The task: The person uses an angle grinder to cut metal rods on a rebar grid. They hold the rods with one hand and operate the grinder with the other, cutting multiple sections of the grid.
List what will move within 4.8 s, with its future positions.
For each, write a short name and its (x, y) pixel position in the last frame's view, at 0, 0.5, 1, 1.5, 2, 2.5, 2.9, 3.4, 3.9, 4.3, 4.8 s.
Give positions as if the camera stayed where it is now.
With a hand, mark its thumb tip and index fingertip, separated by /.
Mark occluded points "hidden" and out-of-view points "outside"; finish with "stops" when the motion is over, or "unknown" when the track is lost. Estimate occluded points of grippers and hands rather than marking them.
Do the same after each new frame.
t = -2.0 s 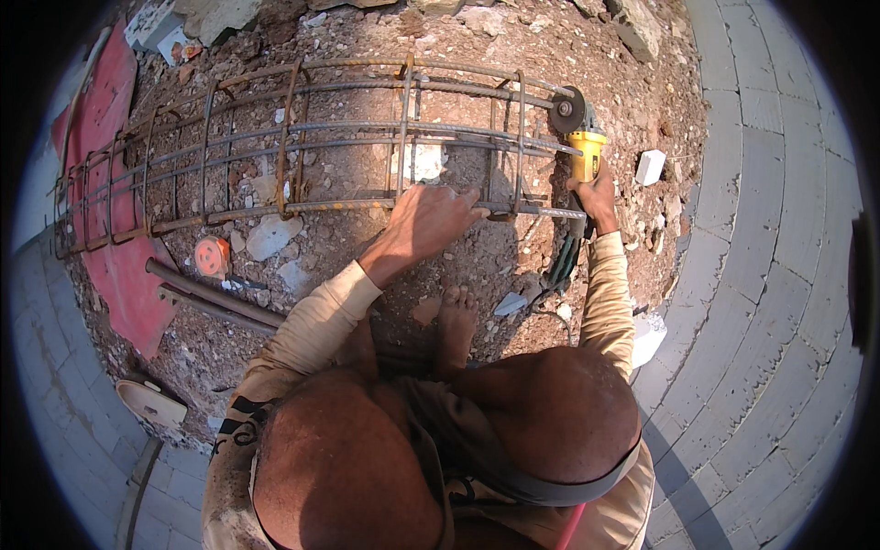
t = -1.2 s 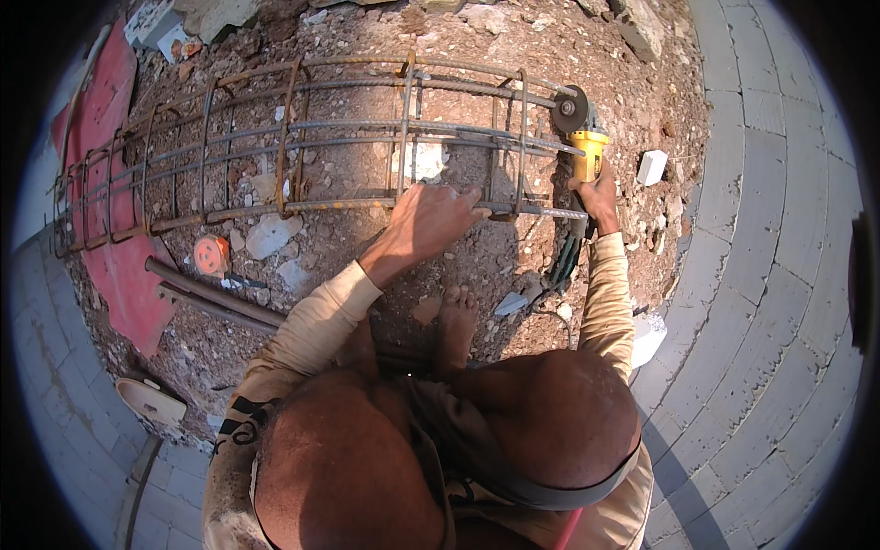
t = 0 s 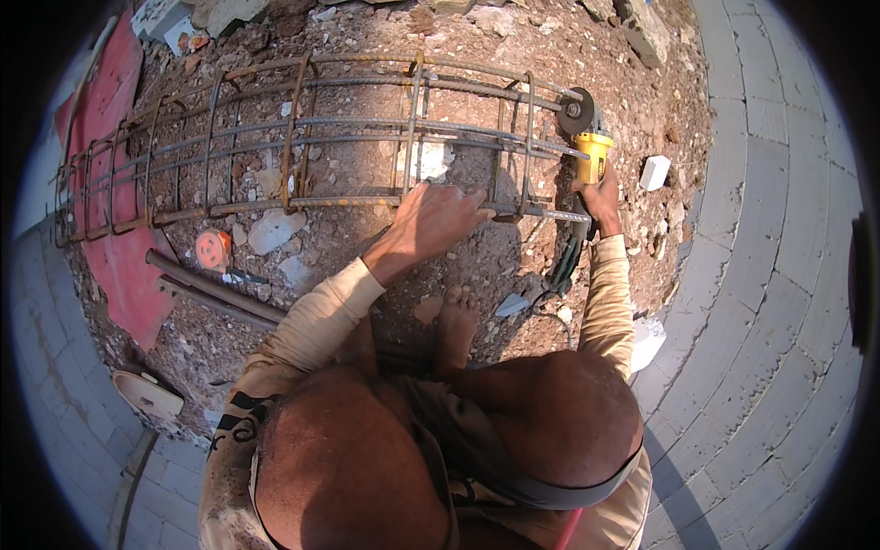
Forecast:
yellow angle grinder: (593, 158) (591, 161) (589, 160) (591, 160) (593, 162) (594, 158) (593, 161) (609, 173) (650, 256) (645, 278) (656, 316)
left hand: (485, 215)/(479, 195) (487, 214)/(472, 194) (486, 215)/(473, 194) (486, 215)/(473, 194) (486, 216)/(473, 197) (487, 216)/(471, 198) (487, 215)/(471, 199) (482, 218)/(471, 200) (559, 314)/(569, 278) (563, 326)/(580, 290) (503, 261)/(519, 242)
right hand: (574, 182)/(591, 157) (574, 185)/(591, 159) (574, 184)/(591, 160) (573, 184)/(590, 159) (575, 185)/(593, 161) (576, 181)/(591, 157) (576, 185)/(593, 160) (589, 193)/(603, 172) (642, 252)/(636, 246) (645, 270)/(638, 259) (649, 315)/(647, 298)

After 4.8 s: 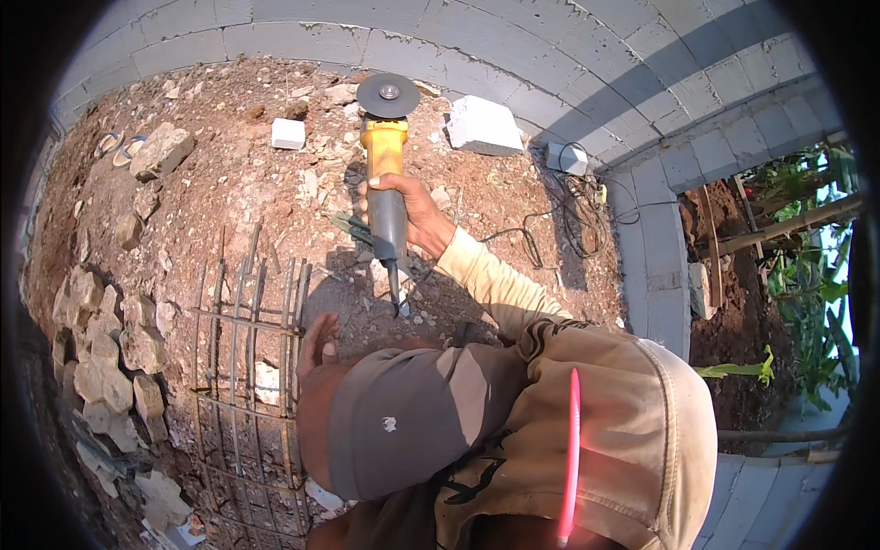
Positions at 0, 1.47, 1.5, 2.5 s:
yellow angle grinder: (386, 168) (482, 184) (481, 185) (469, 184)
left hand: (327, 344)/(323, 316) (232, 484)/(231, 477) (234, 482)/(234, 475) (276, 483)/(271, 478)
right hand: (380, 182)/(371, 178) (476, 189)/(486, 192) (476, 188)/(486, 191) (469, 184)/(487, 168)

